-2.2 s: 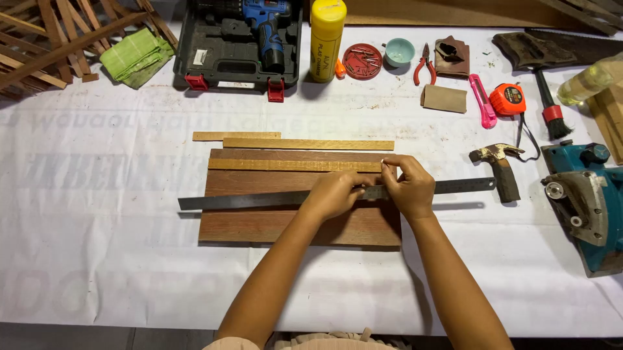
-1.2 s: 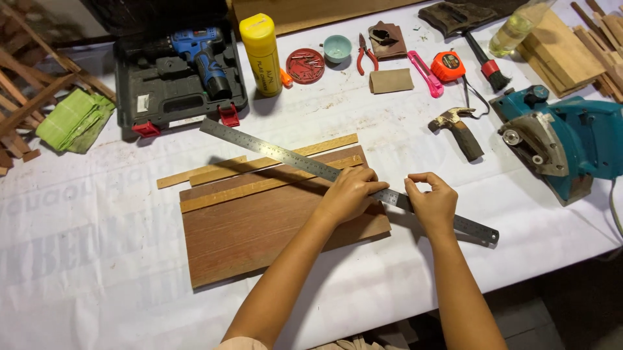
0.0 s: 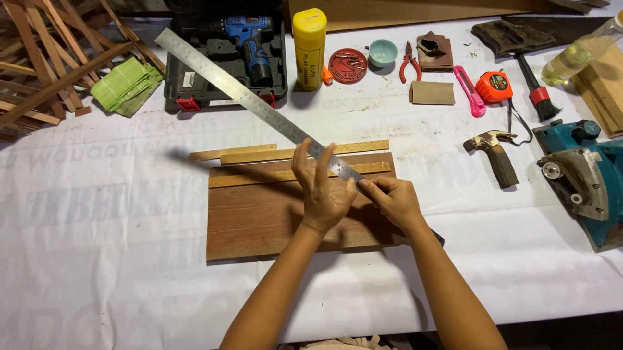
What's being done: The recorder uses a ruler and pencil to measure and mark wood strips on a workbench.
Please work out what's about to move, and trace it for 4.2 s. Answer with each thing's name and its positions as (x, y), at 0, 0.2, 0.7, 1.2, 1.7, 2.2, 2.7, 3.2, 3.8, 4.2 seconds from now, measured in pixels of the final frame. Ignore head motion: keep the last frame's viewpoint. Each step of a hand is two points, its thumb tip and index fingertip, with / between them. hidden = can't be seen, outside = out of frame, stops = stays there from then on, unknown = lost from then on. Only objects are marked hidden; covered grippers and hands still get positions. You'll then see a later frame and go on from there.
long steel ruler: (304, 141) (317, 119) (358, 123) (359, 137) (352, 162) (350, 165) (369, 163) (370, 162) stops
small white chalk piece: hidden hidden hidden hidden (377, 177) (377, 177) (387, 175) (386, 165) (381, 160) (383, 175)
left hand: (349, 178)/(333, 146) (350, 171)/(326, 148) (372, 179)/(359, 145) (366, 186)/(356, 152) (356, 188)/(347, 156) (350, 190)/(344, 155) (370, 186)/(366, 153) (374, 191)/(370, 162) stops
right hand: (362, 183)/(361, 189) (368, 176)/(364, 181) (376, 176)/(382, 161) (372, 185)/(377, 177) (358, 192)/(366, 177) (362, 192)/(368, 180) (385, 178)/(388, 171) (386, 167)/(387, 163) (381, 163)/(382, 157) (383, 179)/(383, 173)

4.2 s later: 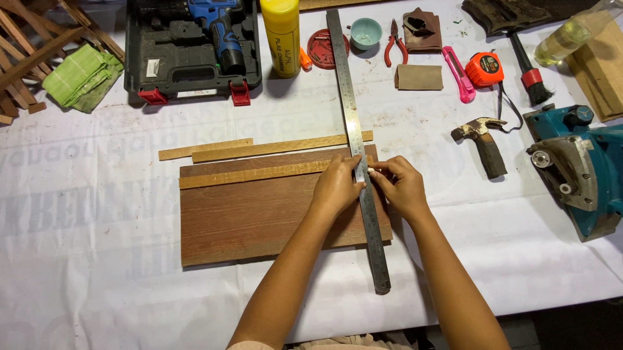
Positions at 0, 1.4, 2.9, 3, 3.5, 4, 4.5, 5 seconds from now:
long steel ruler: (357, 152) (357, 152) (340, 162) (338, 163) (340, 159) (358, 161) (345, 161) (344, 161)
light wood strip with chalk marks: (277, 172) (277, 172) (277, 172) (277, 172) (283, 170) (303, 172) stops
small white chalk piece: (371, 170) hidden (357, 185) (357, 184) (373, 154) hidden hidden hidden
left hand: (365, 189)/(357, 156) (362, 188)/(360, 153) (348, 196)/(335, 161) (345, 198)/(332, 159) (312, 174)/(307, 161) (332, 174)/(329, 163) (334, 173)/(331, 161) (336, 175)/(333, 159)
right hand: (371, 174)/(372, 167) (371, 172)/(371, 164) (356, 186)/(359, 183) (358, 184)/(360, 181) (371, 155)/(373, 159) (348, 192)/(373, 179) (341, 185)/(359, 181) (336, 197)/(359, 184)

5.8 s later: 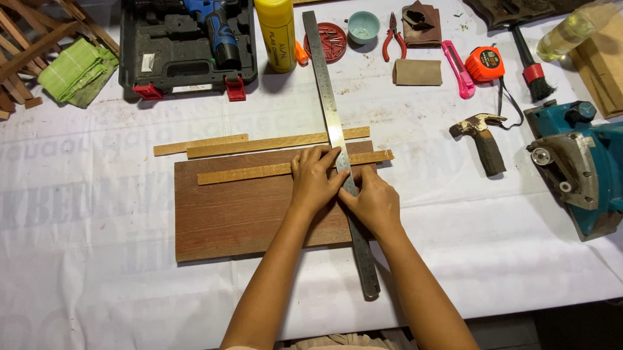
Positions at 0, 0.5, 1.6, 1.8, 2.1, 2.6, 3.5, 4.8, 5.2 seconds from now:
light wood strip with chalk marks: (295, 167) (297, 170) (297, 170) (297, 170) (297, 170) (297, 170) (314, 166) (327, 160) (328, 160)
left hand: (349, 174)/(340, 150) (350, 176)/(341, 152) (351, 178)/(342, 152) (351, 178)/(342, 153) (351, 177)/(343, 152) (349, 175)/(341, 152) (331, 170)/(328, 158) (327, 166)/(325, 154) (329, 166)/(328, 153)
right hand: (339, 188)/(357, 183) (368, 170)/(364, 164) (357, 160)/(358, 152) (356, 155)/(362, 149) (356, 164)/(359, 160) (364, 172)/(357, 174) (332, 185)/(347, 178) (334, 185)/(353, 183) (335, 186)/(353, 185)

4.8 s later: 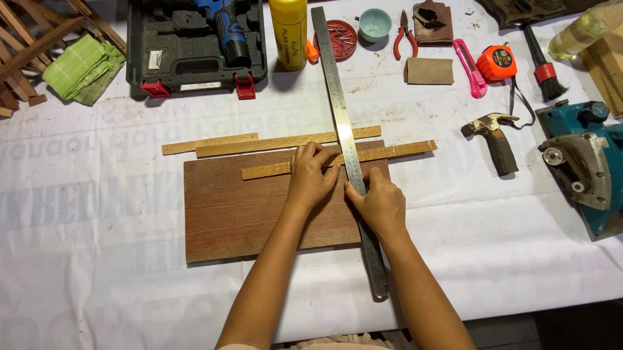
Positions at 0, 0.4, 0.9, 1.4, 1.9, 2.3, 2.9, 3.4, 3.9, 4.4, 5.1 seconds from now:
long steel ruler: (349, 154) (350, 156) (351, 158) (352, 155) (353, 155) (353, 156) (349, 159) (337, 159) (335, 158) (336, 157) (340, 158)
light wood strip with chalk marks: (339, 159) (340, 160) (343, 162) (345, 161) (345, 161) (345, 161) (343, 160) (357, 154) (361, 153) stops
left hand: (339, 166)/(337, 154) (341, 166)/(339, 152) (356, 170)/(343, 147) (362, 176)/(349, 147) (364, 176)/(350, 148) (363, 177)/(349, 149) (313, 170)/(310, 159) (330, 166)/(325, 152) (327, 162)/(328, 144) (326, 164)/(333, 148) (335, 165)/(334, 147)
right hand: (347, 185)/(366, 183) (348, 186)/(366, 185) (352, 185)/(371, 188) (374, 163)/(369, 152) (367, 169)/(363, 158) (366, 151)/(365, 141) (339, 197)/(363, 189) (335, 191)/(349, 190) (330, 191)/(346, 189) (332, 192)/(344, 186) (335, 193)/(347, 184)

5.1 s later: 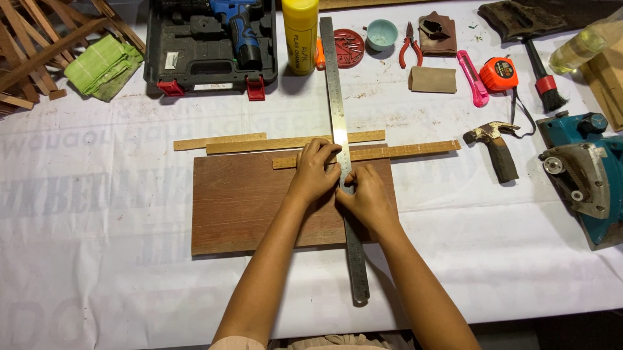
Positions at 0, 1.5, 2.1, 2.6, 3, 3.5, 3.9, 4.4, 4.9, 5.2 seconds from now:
long steel ruler: (344, 158) (354, 147) (357, 148) (358, 146) (358, 147) (358, 147) (358, 147) (359, 147) (359, 147) (346, 147)
small white chalk piece: hidden (349, 161) (350, 157) (353, 157) hidden hidden hidden hidden (326, 148) (304, 153)
left hand: (339, 166)/(338, 148) (350, 169)/(353, 156) (347, 160)/(349, 152) (353, 166)/(353, 157) (354, 163)/(351, 156) (351, 148)/(346, 145) (351, 159)/(350, 156) (350, 149)/(347, 148) (325, 151)/(324, 149) (303, 158)/(301, 156)
right hand: (338, 192)/(350, 184) (353, 160)/(358, 157) (358, 159)/(359, 151) (359, 158)/(359, 149) (359, 158)/(359, 149) (358, 159)/(358, 149) (359, 158)/(358, 149) (360, 158)/(358, 149) (354, 174)/(368, 139) (342, 177)/(355, 147)

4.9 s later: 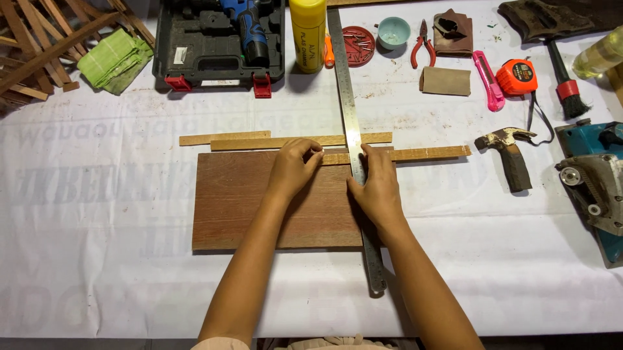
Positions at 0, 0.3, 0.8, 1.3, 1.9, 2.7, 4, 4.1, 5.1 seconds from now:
long steel ruler: (354, 152) (342, 151) (334, 156) (334, 152) (339, 154) (340, 154) (341, 165) (342, 162) (352, 145)
light wood strip with chalk marks: (375, 156) (372, 155) (383, 160) (390, 159) (396, 159) (396, 160) (396, 160) (396, 160) (401, 165)
small white chalk piece: (322, 152) (300, 156) (305, 156) (310, 155) (330, 164) (333, 164) (350, 171) (354, 172) hidden
left hand: (321, 155)/(320, 153) (299, 161)/(297, 159) (313, 160)/(313, 156) (311, 159)/(311, 151) (328, 168)/(329, 160) (333, 165)/(332, 161) (345, 173)/(341, 165) (352, 182)/(340, 163) (322, 205)/(322, 167)
right hand: (348, 179)/(364, 144) (337, 182)/(352, 151) (327, 178)/(342, 151) (330, 180)/(337, 157) (331, 183)/(339, 159) (331, 184)/(336, 165) (348, 175)/(352, 166) (354, 179)/(357, 169) (349, 163)/(338, 139)

